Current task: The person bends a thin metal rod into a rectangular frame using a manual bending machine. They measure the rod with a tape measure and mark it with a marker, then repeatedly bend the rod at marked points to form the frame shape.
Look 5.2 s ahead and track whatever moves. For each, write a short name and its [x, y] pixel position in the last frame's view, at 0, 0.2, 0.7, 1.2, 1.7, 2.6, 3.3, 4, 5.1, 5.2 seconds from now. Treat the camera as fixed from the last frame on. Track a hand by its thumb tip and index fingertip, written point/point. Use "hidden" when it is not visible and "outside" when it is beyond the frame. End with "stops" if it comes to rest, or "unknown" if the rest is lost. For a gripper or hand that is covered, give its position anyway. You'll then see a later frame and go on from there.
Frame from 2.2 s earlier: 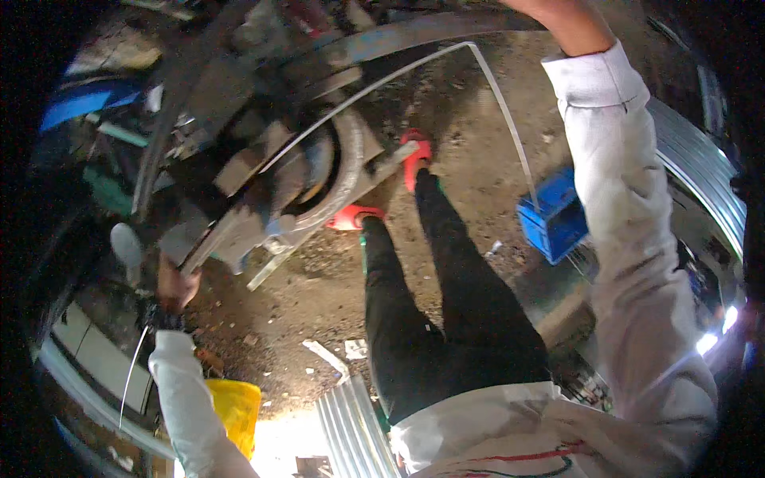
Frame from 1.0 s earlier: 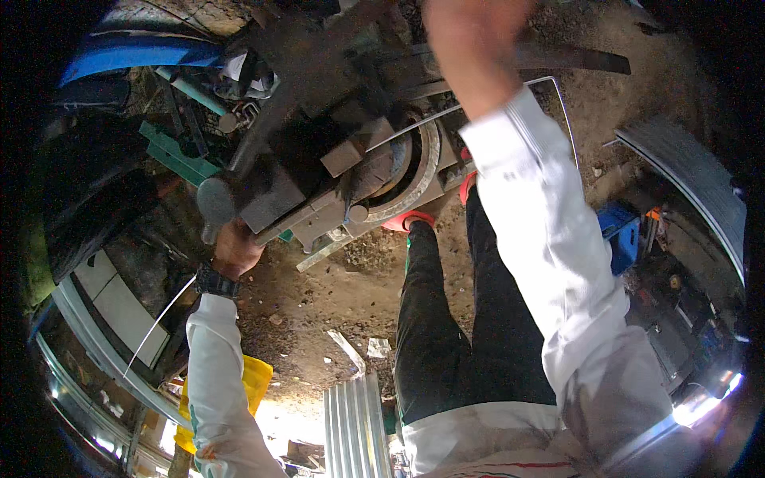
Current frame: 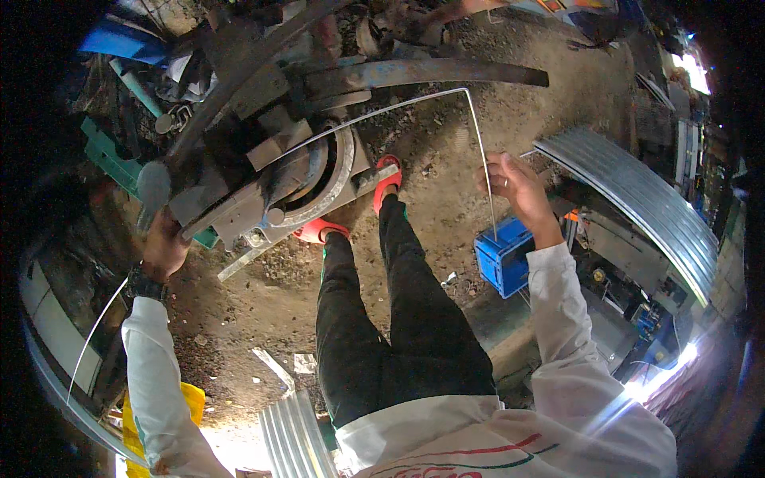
thin bent metal rod: [299, 146] [319, 138] [324, 138] [333, 136] [342, 135] [345, 136] [347, 131] [327, 138] [345, 136] [348, 129]
left hand: [191, 227]/[189, 208] [198, 224]/[193, 206] [198, 224]/[200, 205] [199, 226]/[202, 207] [208, 238]/[201, 208] [205, 244]/[186, 222] [203, 233]/[185, 213] [204, 233]/[182, 208] [201, 241]/[177, 215] [200, 239]/[175, 213]
right hand: [505, 155]/[485, 159] [492, 152]/[485, 167] [494, 146]/[491, 168] [488, 151]/[481, 166] [448, 21]/[433, 15] [218, 13]/[212, 31] [226, 1]/[238, 15] [211, 11]/[229, 13] [187, 32]/[205, 34] [179, 30]/[196, 20]

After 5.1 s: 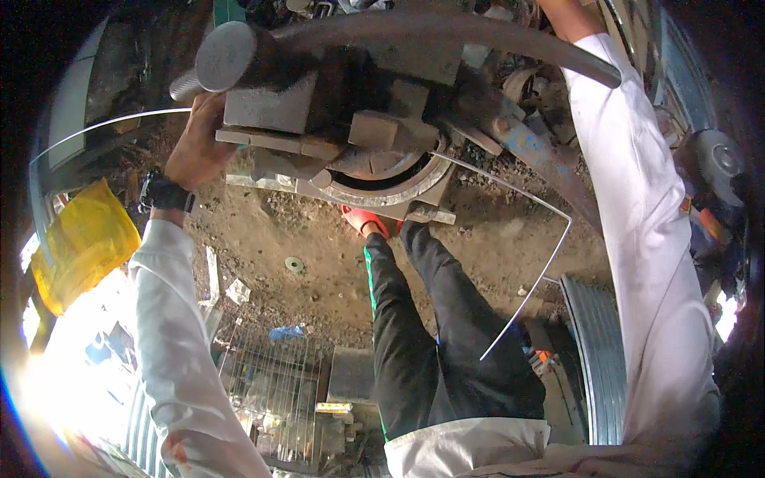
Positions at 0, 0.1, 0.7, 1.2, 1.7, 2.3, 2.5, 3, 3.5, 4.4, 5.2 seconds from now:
thin bent metal rod: [442, 157] [451, 153] [436, 170] [393, 139] [379, 113] [400, 118] [392, 120] [372, 127] [375, 144] [364, 140] [239, 110]
long flat bending machine lever: [544, 161] [544, 161] [544, 161] [544, 161] [538, 183] [465, 245] [420, 256] [382, 261] [381, 247] [358, 236] [372, 241]
left hand: [237, 134]/[235, 91] [237, 130]/[236, 88] [207, 160]/[202, 133] [211, 139]/[211, 98] [246, 106]/[245, 83] [281, 75]/[283, 56] [278, 61]/[283, 45] [273, 73]/[277, 65] [270, 74]/[277, 59] [285, 68]/[286, 55] [220, 231]/[221, 215]
right hand: outside outside outside [601, 136]/[583, 128] [589, 223]/[584, 235] [475, 309]/[468, 313] [415, 320]/[417, 322] [356, 337]/[354, 330] [335, 334]/[337, 337] [301, 328]/[305, 330] [357, 332]/[344, 323]

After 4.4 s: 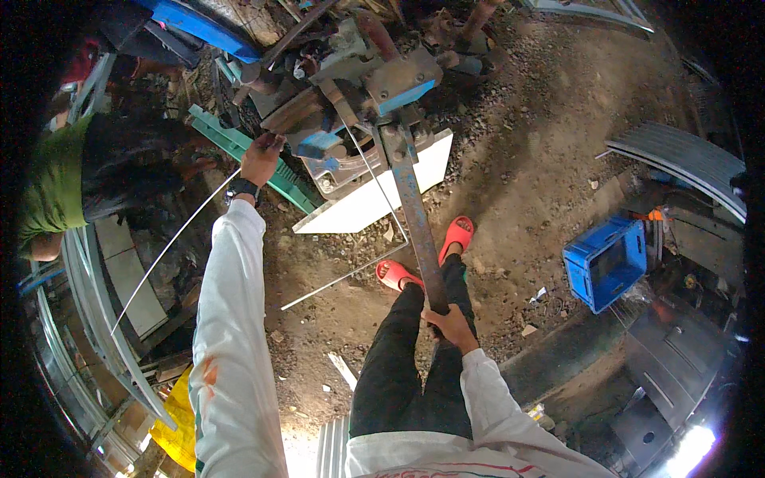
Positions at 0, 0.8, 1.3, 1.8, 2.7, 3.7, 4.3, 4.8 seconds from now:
thin bent metal rod: [354, 141] [265, 147] [273, 142] stops
long flat bending machine lever: [415, 215] [432, 220] [430, 216] [431, 221] [415, 228] [423, 223] [409, 230] [406, 231]
left hand: [278, 139]/[275, 138] [295, 230]/[293, 230] [342, 258]/[341, 275] [351, 284]/[342, 286] [305, 295]/[302, 296] [309, 297]/[306, 294] [285, 297]/[284, 294] [282, 296]/[279, 294]
right hand: [423, 312]/[430, 317] [479, 293]/[466, 300] [473, 289]/[453, 309] [456, 303]/[453, 313] [423, 325]/[427, 330] [480, 285]/[459, 298] [444, 304]/[425, 322] [435, 307]/[414, 325]

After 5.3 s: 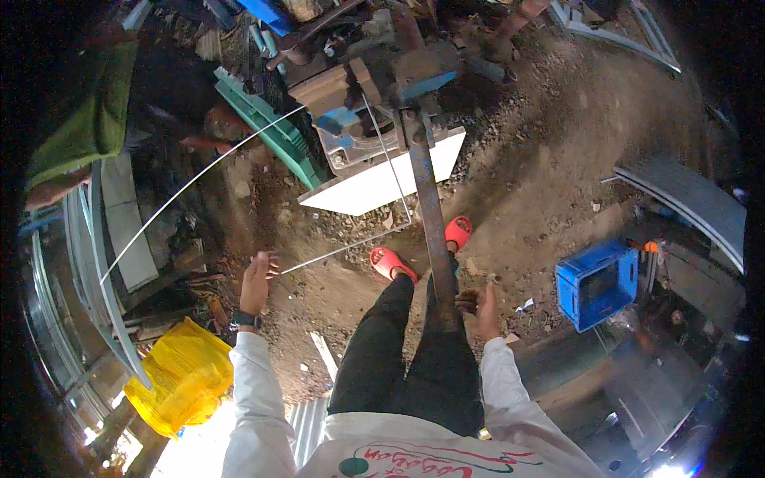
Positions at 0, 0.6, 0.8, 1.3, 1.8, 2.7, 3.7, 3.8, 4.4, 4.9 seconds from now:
thin bent metal rod: [294, 111] [294, 111] [294, 111] [303, 109] [307, 108] [258, 142] [283, 136] [290, 141] [241, 159] [238, 172]
long flat bending machine lever: [432, 213] [432, 213] [432, 213] [432, 213] [432, 213] [432, 213] [505, 103] [515, 92] [532, 72] [519, 75]
left hand: [265, 257]/[278, 260] [273, 284]/[272, 276] [309, 261]/[297, 247] [362, 245]/[343, 238] [375, 232]/[359, 222] [203, 270]/[193, 265] [232, 191]/[228, 187] [227, 205]/[220, 202] [190, 209]/[195, 226] [192, 231]/[203, 251]
right hand: [491, 283]/[465, 293] [490, 257]/[487, 257] [437, 211]/[439, 205] [410, 198]/[421, 201] [406, 208]/[420, 200] [498, 220]/[499, 217] [560, 135]/[558, 123] [563, 118]/[559, 105] [571, 86]/[576, 75] [566, 86]/[563, 71]

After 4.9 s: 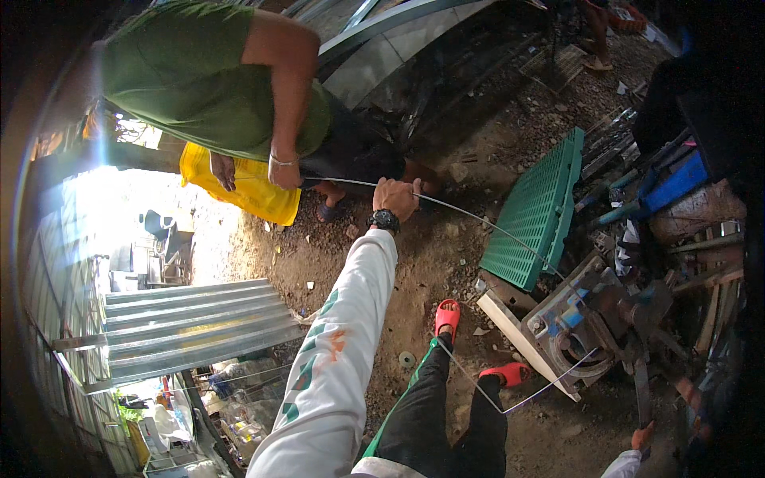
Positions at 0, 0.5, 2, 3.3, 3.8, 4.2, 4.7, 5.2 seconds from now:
thin bent metal rod: [508, 234] [512, 234] [576, 277] [593, 287] [592, 289] [590, 295] [590, 295] [595, 290]
round steel clamp handle with hub: [664, 323] [664, 323] [664, 323] [664, 323] [660, 330] [593, 286] stops
left hand: [421, 180]/[406, 199] [423, 184]/[409, 202] [534, 252]/[542, 240] [564, 273]/[568, 268] [562, 272]/[566, 268] [552, 272]/[561, 267] [549, 269]/[558, 259] [549, 255]/[555, 247]
right hand: [641, 430]/[652, 421] [648, 433]/[662, 420] [681, 283]/[676, 276] [669, 246]/[671, 254] [697, 365]/[678, 381] [589, 407]/[571, 419] [573, 371]/[554, 376] [578, 385]/[560, 392]

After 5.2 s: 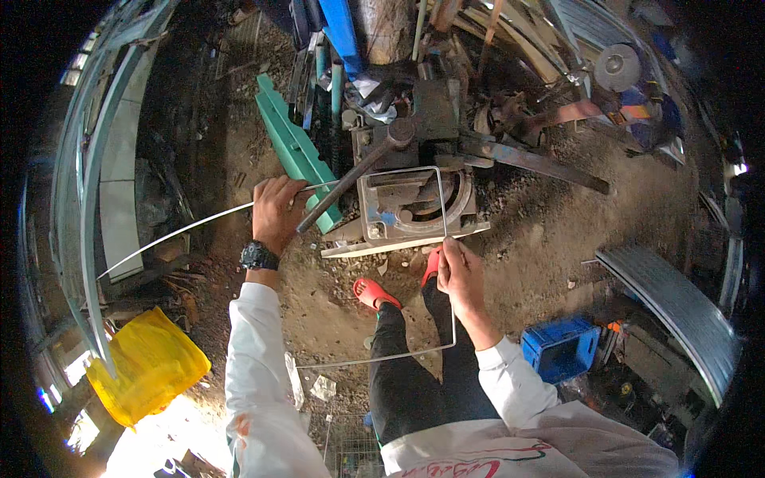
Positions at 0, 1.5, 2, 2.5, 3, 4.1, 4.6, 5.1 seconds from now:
thin bent metal rod: [347, 179] outside outside outside outside outside outside outside
left hand: [303, 200]/[301, 190] [318, 395]/[281, 386] outside outside outside outside outside outside
right hand: [446, 241]/[440, 263] outside outside outside outside unknown

